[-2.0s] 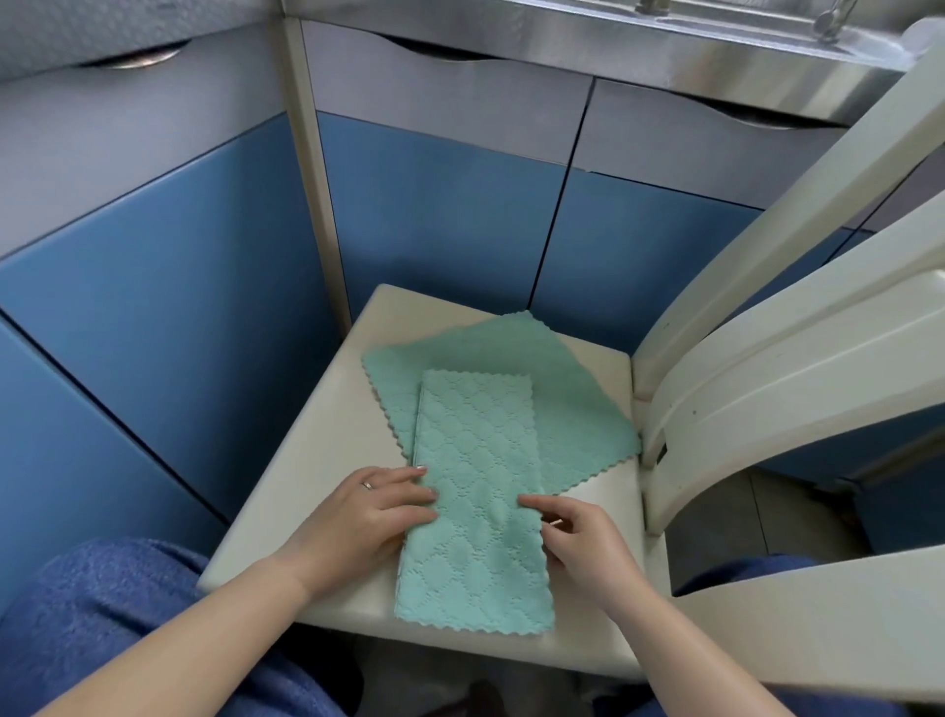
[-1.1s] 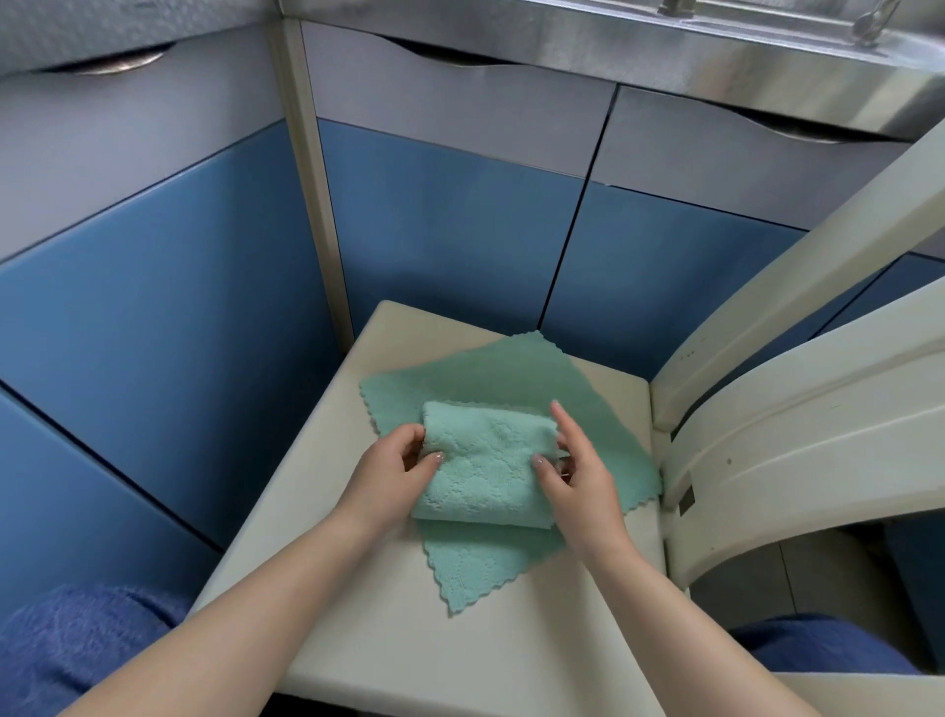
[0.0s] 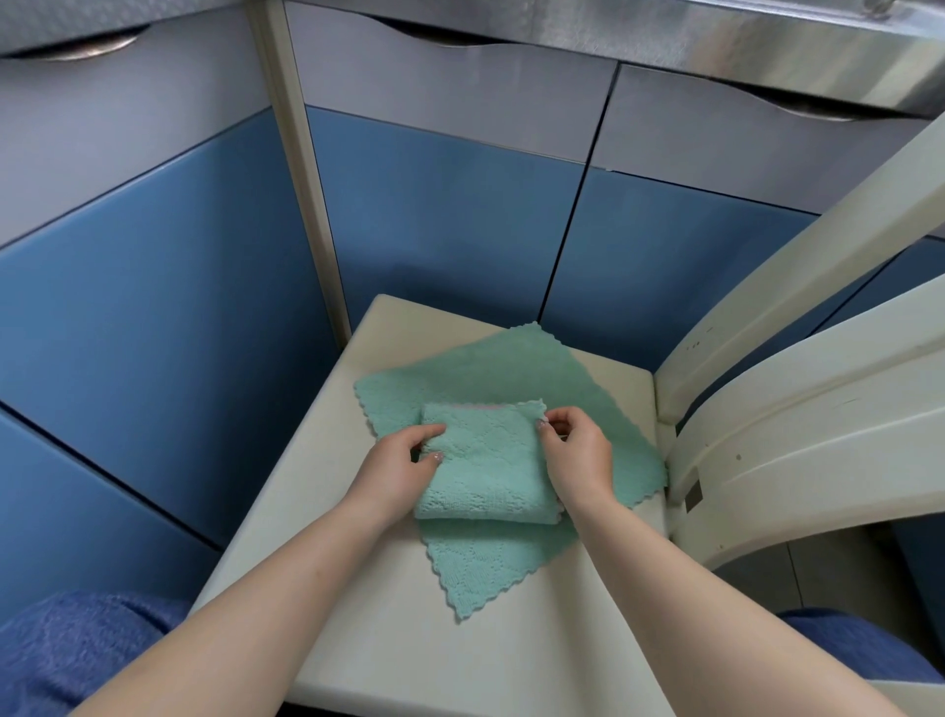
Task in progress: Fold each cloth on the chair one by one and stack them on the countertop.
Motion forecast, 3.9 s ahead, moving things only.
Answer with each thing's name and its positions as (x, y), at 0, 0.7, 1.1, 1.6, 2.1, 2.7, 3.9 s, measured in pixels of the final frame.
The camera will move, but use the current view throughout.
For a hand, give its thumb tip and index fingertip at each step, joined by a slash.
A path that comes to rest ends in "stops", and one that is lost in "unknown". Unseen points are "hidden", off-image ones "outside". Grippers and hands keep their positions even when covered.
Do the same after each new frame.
green and pink scalloped cloth: (487, 463) (490, 461) (493, 461) (484, 457) (481, 461) (487, 462) (405, 431)
left hand: (438, 452)/(443, 420) (463, 445)/(475, 406) (512, 461)/(501, 403) (484, 442)/(485, 394) (478, 448)/(444, 395) (452, 437)/(412, 398) (330, 431)/(341, 397)
right hand: (544, 415)/(542, 417) (542, 412)/(541, 418) (537, 411)/(540, 418) (496, 432)/(493, 396) (493, 451)/(520, 405) (522, 460)/(549, 427) (464, 385)/(480, 358)

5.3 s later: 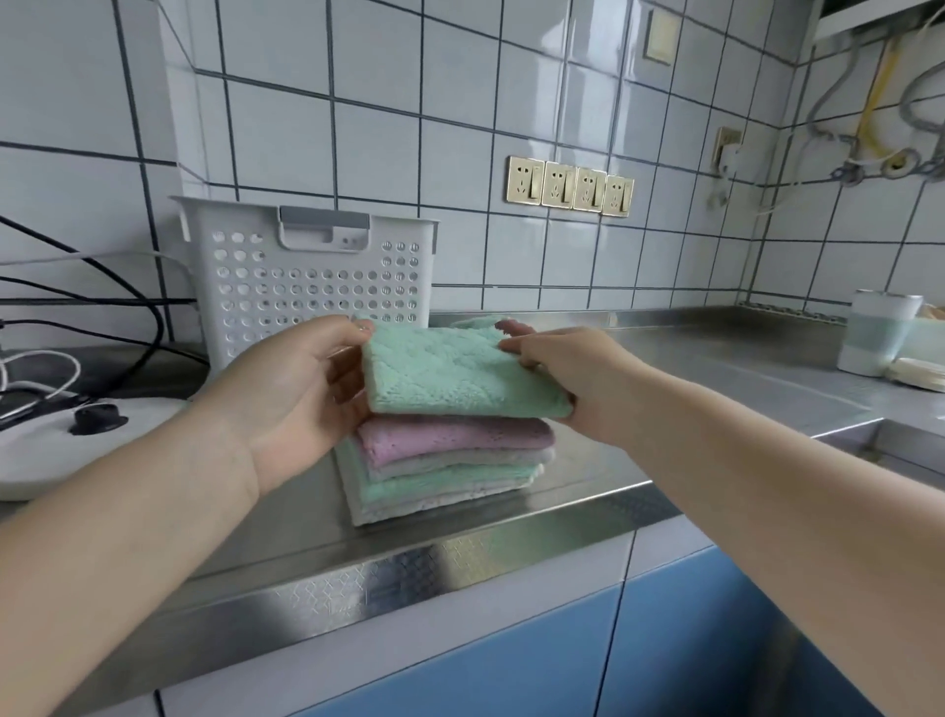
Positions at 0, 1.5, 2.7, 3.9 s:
green and pink scalloped cloth: (458, 371) (424, 387) hidden hidden
pink and green scalloped cloth: (514, 418) (613, 494) outside outside
left hand: (381, 337)/(395, 327) (631, 357)/(665, 364) outside outside
right hand: (504, 354)/(499, 346) (613, 370)/(609, 378) outside outside

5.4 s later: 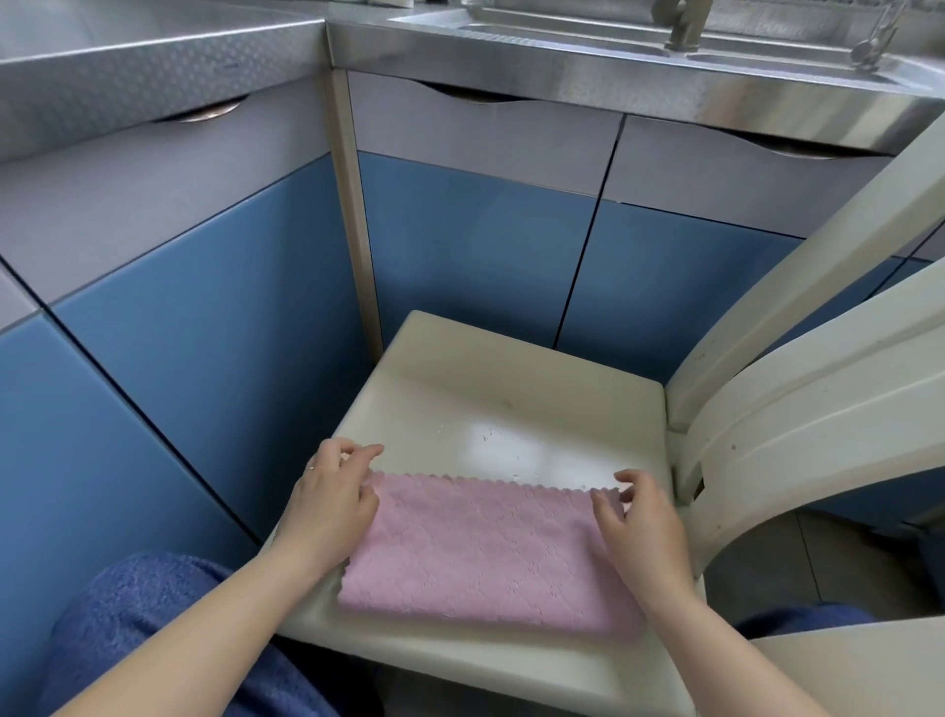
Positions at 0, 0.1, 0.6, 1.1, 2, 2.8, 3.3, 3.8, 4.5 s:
pink and green scalloped cloth: (487, 550) (487, 549) (487, 552) (484, 551) (471, 592) (484, 550) (498, 537) (502, 520) (506, 516)
left hand: (366, 481)/(377, 438) (390, 493)/(408, 451) (462, 537)/(456, 481) (421, 538)/(423, 498) (401, 598)/(431, 550) (422, 535)/(436, 509) (453, 509)/(426, 440) (466, 493)/(446, 436) (473, 515)/(462, 464)
right hand: (598, 490)/(614, 478) (580, 501)/(595, 471) (496, 554)/(514, 492) (535, 543)/(542, 498) (544, 615)/(515, 591) (544, 585)/(520, 559) (546, 523)/(542, 531) (552, 496)/(555, 500) (568, 473)/(569, 476)

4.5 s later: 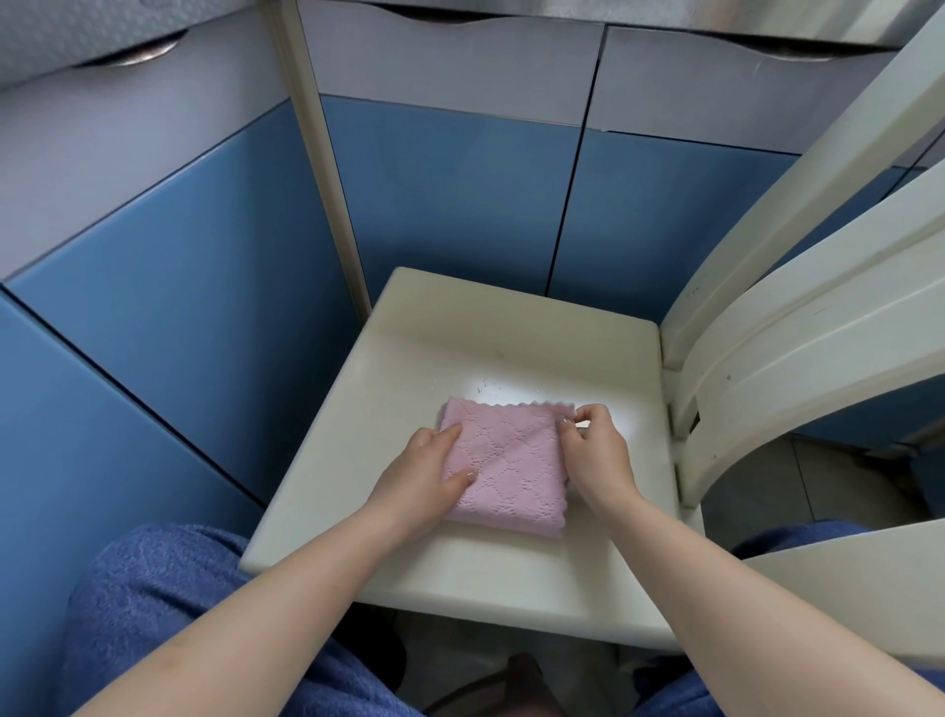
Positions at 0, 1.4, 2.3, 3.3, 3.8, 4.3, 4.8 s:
pink and green scalloped cloth: (505, 464) (490, 464) (454, 472) hidden hidden hidden hidden
left hand: (472, 466)/(458, 418) (478, 441)/(447, 392) (393, 465)/(398, 426) unknown
right hand: (564, 418)/(566, 421) (516, 453)/(531, 407) (508, 463)/(498, 440) unknown

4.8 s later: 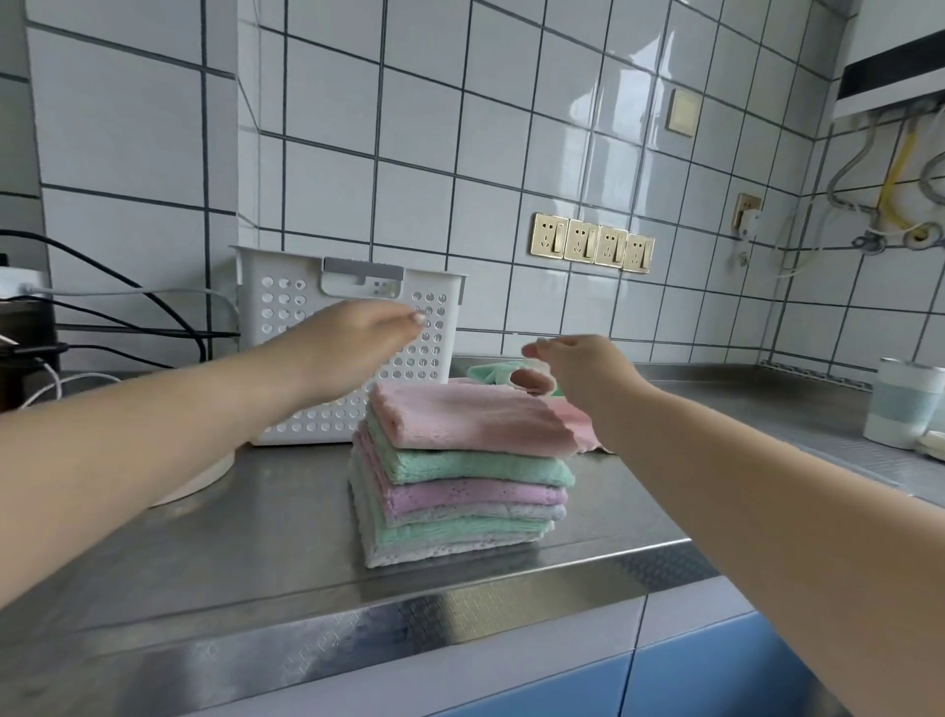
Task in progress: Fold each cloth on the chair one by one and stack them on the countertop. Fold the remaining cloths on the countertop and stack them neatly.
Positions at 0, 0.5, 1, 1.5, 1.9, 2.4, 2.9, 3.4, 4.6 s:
pink and green scalloped cloth: (470, 417) (462, 454) (478, 425) (457, 445) stops
green and pink quilted cloth: (576, 424) (576, 424) (576, 424) (576, 424) (576, 424) (576, 424) (576, 424) (576, 424) (542, 406)
left hand: (429, 308)/(430, 301) (464, 427)/(465, 399) (469, 414)/(464, 364) (768, 497)/(758, 462) (812, 458)/(812, 448) (733, 323)/(717, 313) (577, 293)/(579, 286) (495, 317)/(500, 313) (516, 432)/(501, 439)
right hand: (540, 340)/(518, 350) (462, 412)/(455, 411) (561, 404)/(538, 428) (839, 479)/(807, 481) (865, 455)/(839, 469) (822, 333)/(791, 366) (701, 311)/(697, 325) (601, 324)/(598, 342) (604, 460)/(595, 465)

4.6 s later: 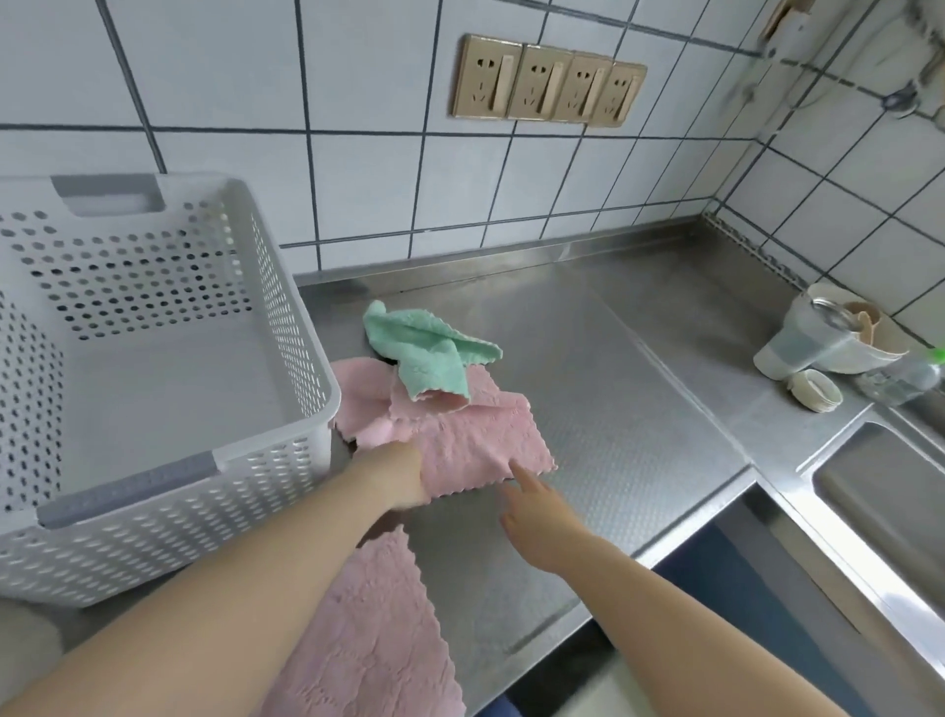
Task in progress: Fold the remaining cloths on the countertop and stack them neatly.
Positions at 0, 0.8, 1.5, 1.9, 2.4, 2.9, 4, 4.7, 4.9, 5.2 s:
green and pink quilted cloth: (450, 436) (467, 320) (530, 189) (539, 245) (630, 462) (634, 535) (592, 513) (585, 516) (582, 513) (606, 519)
left hand: (418, 493)/(402, 485) (420, 300)/(410, 305) (470, 109)/(467, 93) (463, 197)/(471, 197) (577, 496)/(585, 493) (579, 569)/(583, 569) (559, 505)/(551, 479) (566, 543)/(533, 498) (560, 544)/(524, 502) (645, 552)/(638, 532)
right hand: (509, 511)/(500, 491) (539, 273)/(510, 264) (636, 123)/(639, 132) (645, 177)/(649, 182) (716, 401)/(717, 415) (704, 462)/(703, 473) (622, 442)/(606, 419) (625, 490)/(607, 442) (631, 481)/(616, 435) (610, 481)/(580, 484)

